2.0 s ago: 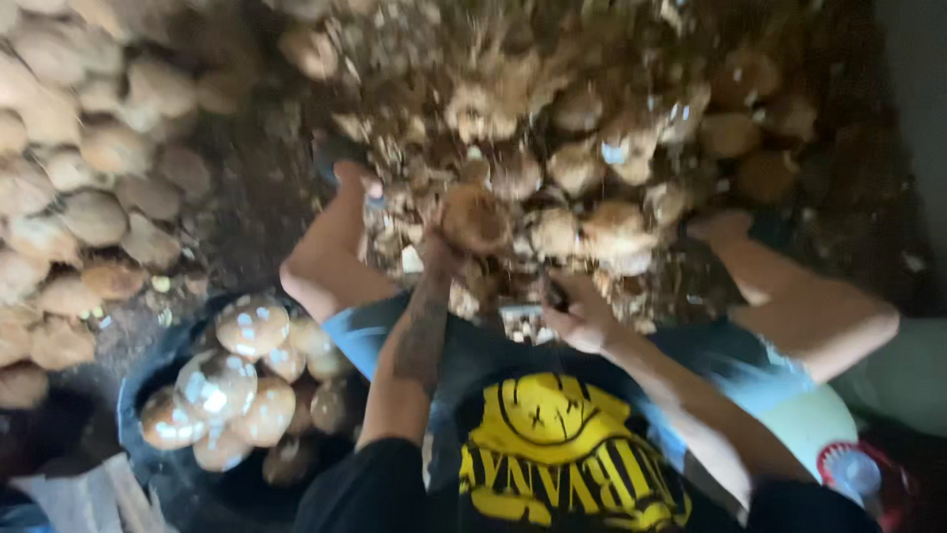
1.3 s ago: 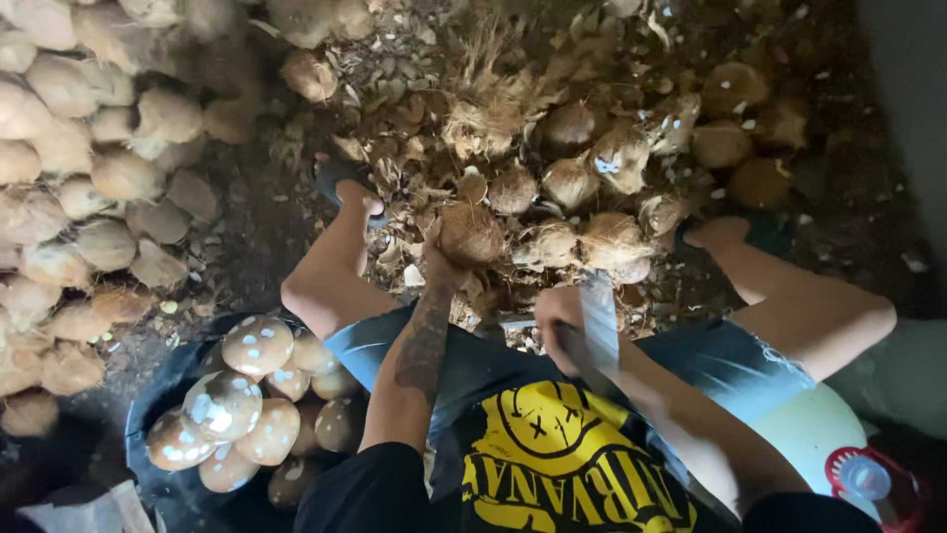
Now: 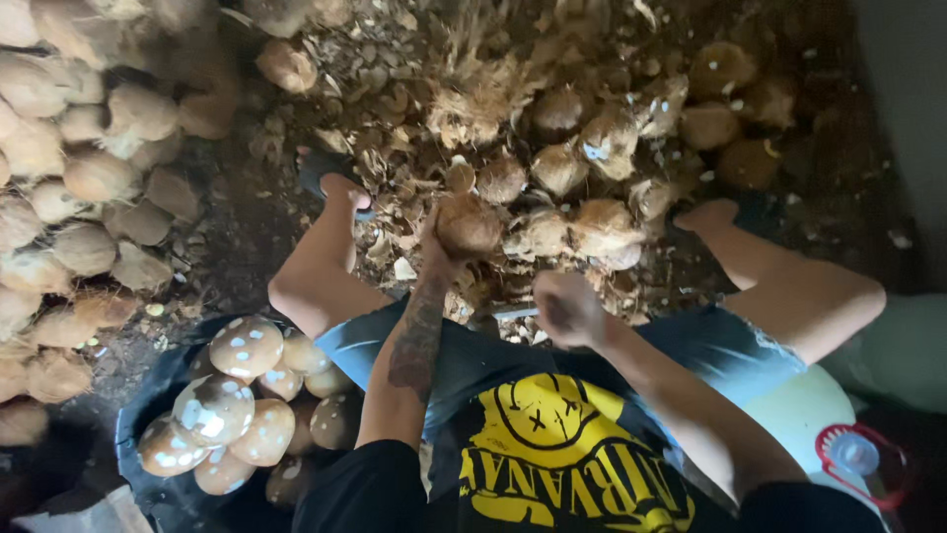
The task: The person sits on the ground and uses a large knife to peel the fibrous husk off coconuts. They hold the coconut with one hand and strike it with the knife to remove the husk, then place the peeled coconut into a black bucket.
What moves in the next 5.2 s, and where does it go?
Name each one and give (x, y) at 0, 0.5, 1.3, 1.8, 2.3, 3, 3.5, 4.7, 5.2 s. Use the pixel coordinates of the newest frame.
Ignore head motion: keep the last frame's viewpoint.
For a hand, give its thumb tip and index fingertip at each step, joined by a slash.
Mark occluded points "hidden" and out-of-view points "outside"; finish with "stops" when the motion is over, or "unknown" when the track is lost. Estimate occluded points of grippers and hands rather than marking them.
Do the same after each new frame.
large knife with dark handle: (562, 308) (650, 332) (518, 264) (561, 316) (672, 353) (576, 209) (542, 208) (591, 236) (540, 209)
left hand: (433, 203)/(463, 204) (438, 211)/(463, 218) (434, 210)/(463, 210) (437, 208)/(463, 216) (448, 209)/(455, 241) (469, 220)/(462, 209) (451, 223)/(449, 237) (435, 216)/(455, 209) (426, 213)/(458, 212)
right hand: (540, 323)/(545, 319) (539, 322)/(551, 318) (540, 322)/(544, 329) (537, 327)/(545, 325) (548, 322)/(556, 320) (551, 324)/(563, 332) (551, 302)/(563, 318) (560, 305)/(563, 311) (546, 306)/(552, 307)

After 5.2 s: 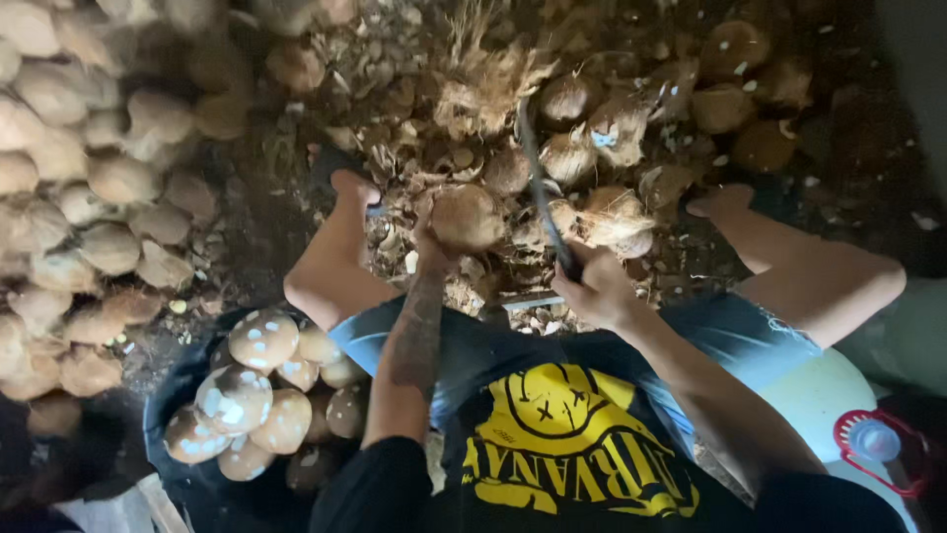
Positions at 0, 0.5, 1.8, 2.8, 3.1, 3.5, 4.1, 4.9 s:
large knife with dark handle: (542, 192) (522, 235) (638, 265) (542, 228) (511, 253) (562, 275) (612, 265) (548, 238)
left hand: (430, 201)/(462, 199) (434, 190)/(466, 195) (428, 193)/(455, 193) (421, 203)/(454, 193) (438, 205)/(467, 200) (451, 196)/(468, 205) (446, 205)/(463, 210) (438, 198)/(465, 206)
right hand: (550, 289)/(557, 291) (547, 301)/(567, 314) (553, 290)/(561, 299) (553, 303)/(552, 302) (549, 307)/(556, 315) (539, 317)/(542, 288) (546, 279)/(565, 296) (553, 299)/(564, 296)

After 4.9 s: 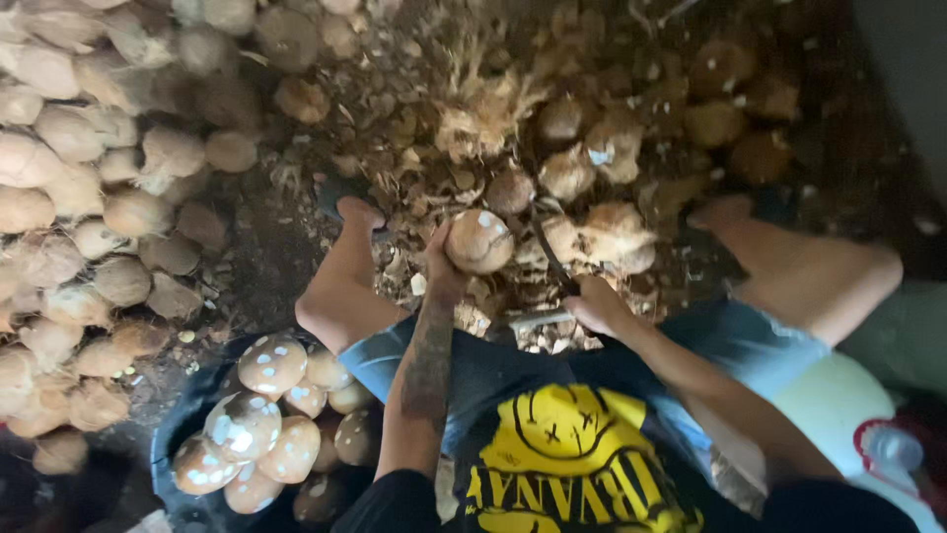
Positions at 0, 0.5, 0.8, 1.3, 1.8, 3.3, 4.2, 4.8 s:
large knife with dark handle: (549, 252) (532, 265) (585, 228) (571, 215) (537, 210) (547, 261) (533, 269) (539, 275)
right hand: (557, 312)/(568, 309) (540, 316)/(552, 317) (544, 299)/(550, 307) (558, 287)/(570, 299) (550, 305)/(558, 313) (543, 305)/(551, 308) (558, 313)/(559, 311) (544, 311)/(555, 306)

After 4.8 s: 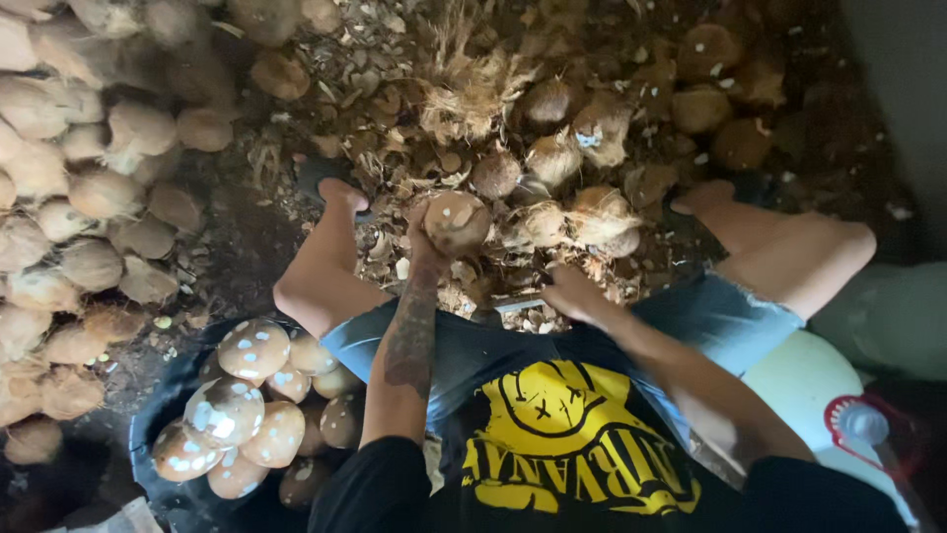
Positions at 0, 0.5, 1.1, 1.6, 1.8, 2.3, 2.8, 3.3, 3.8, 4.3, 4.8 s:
brown coconut: (456, 224) (463, 218) (466, 224) (459, 224) (475, 232) (454, 221) (463, 228) (463, 233) (463, 232) (458, 227) (469, 228)
large knife with dark handle: (530, 264) (545, 284) (506, 252) (586, 294) (539, 244) (535, 226) (521, 249) (496, 254) (597, 311) (603, 316) (617, 278)
left hand: (428, 196)/(458, 201) (435, 193)/(457, 202) (439, 201)/(457, 203) (435, 203)/(449, 211) (433, 213)/(448, 214) (415, 206)/(444, 197) (431, 206)/(453, 206) (439, 211)/(462, 214) (436, 214)/(459, 217) (431, 203)/(450, 211) (446, 213)/(463, 217)
right hand: (533, 299)/(544, 295) (526, 293)/(533, 288) (532, 294)/(554, 301) (534, 308)/(541, 310) (538, 288)/(547, 301) (552, 298)/(553, 293) (540, 314)/(542, 318) (540, 309)/(546, 312) (538, 312)/(541, 311) (544, 280)/(546, 292) (534, 306)/(538, 300)

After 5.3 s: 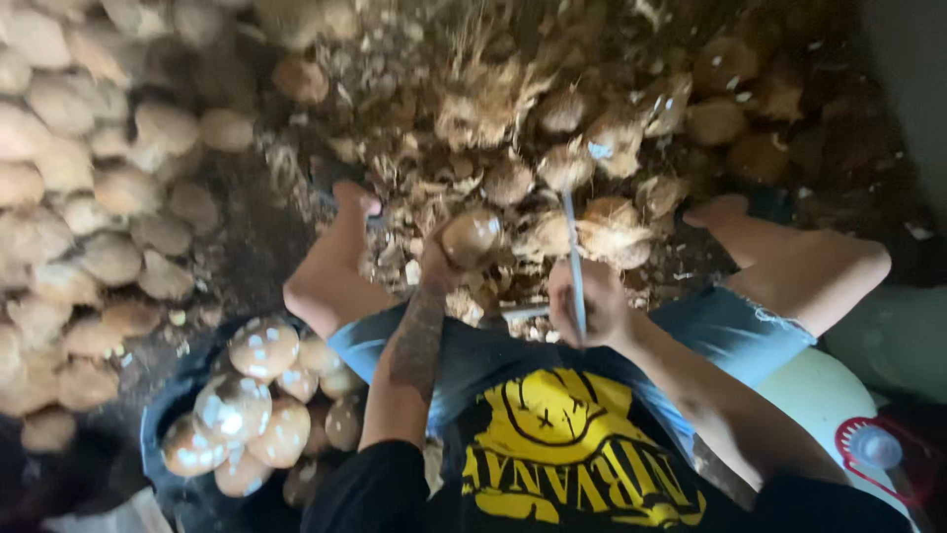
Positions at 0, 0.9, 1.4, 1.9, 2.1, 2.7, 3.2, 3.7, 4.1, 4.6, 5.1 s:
large knife with dark handle: (573, 259) (544, 225) (526, 263) (527, 282) (524, 206) (561, 256) (535, 218) (513, 270) (503, 266) (596, 218) (509, 261)
left hand: (450, 222)/(466, 226) (441, 221)/(455, 221) (454, 218)/(479, 223) (439, 211)/(465, 210) (427, 219)/(453, 211) (445, 217)/(468, 219) (429, 217)/(452, 211) (425, 219)/(447, 209) (446, 216)/(462, 220) (459, 222)/(476, 223) (432, 220)/(457, 210)
right hand: (550, 304)/(550, 313) (562, 303)/(577, 317) (535, 316)/(536, 325) (535, 320)/(547, 328) (541, 310)/(545, 317) (541, 311)/(550, 318) (545, 294)/(551, 314) (530, 325)/(547, 352) (540, 328)/(545, 320) (549, 313)/(562, 325) (536, 324)/(537, 318)

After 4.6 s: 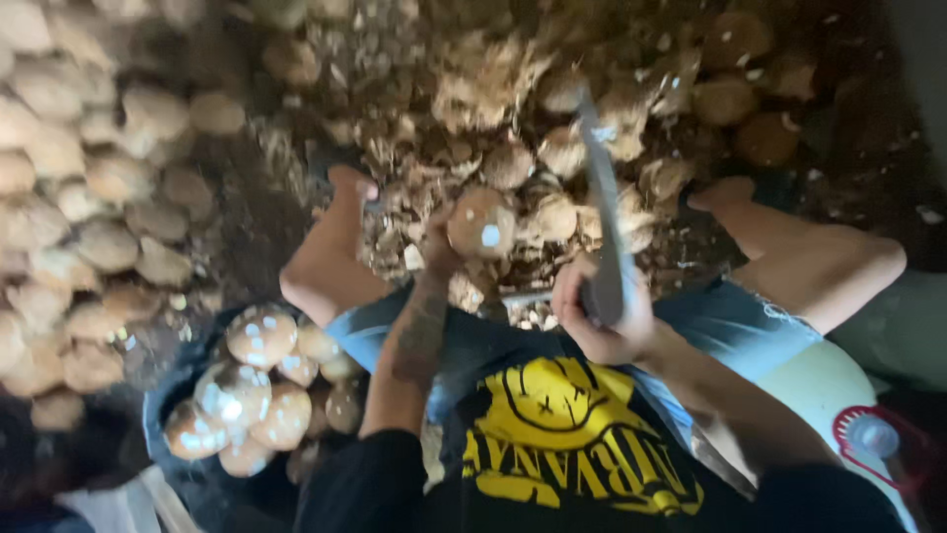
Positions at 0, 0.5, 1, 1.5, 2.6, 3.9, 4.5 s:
brown coconut: (479, 224) (461, 211) (470, 220) (470, 218) (464, 209) (477, 213) (475, 211)
large knife with dark handle: (602, 207) (511, 248) (527, 245) (504, 243) (506, 248) (534, 213) (527, 240)
left hand: (461, 206)/(478, 207) (433, 203)/(458, 193) (439, 190)/(465, 194) (448, 193)/(473, 202) (438, 200)/(453, 200) (450, 192)/(477, 192) (441, 191)/(467, 194)
right hand: (551, 304)/(563, 317) (537, 312)/(538, 306) (539, 304)/(540, 290) (543, 311)/(547, 304) (513, 301)/(527, 298) (549, 291)/(558, 305) (533, 294)/(541, 290)

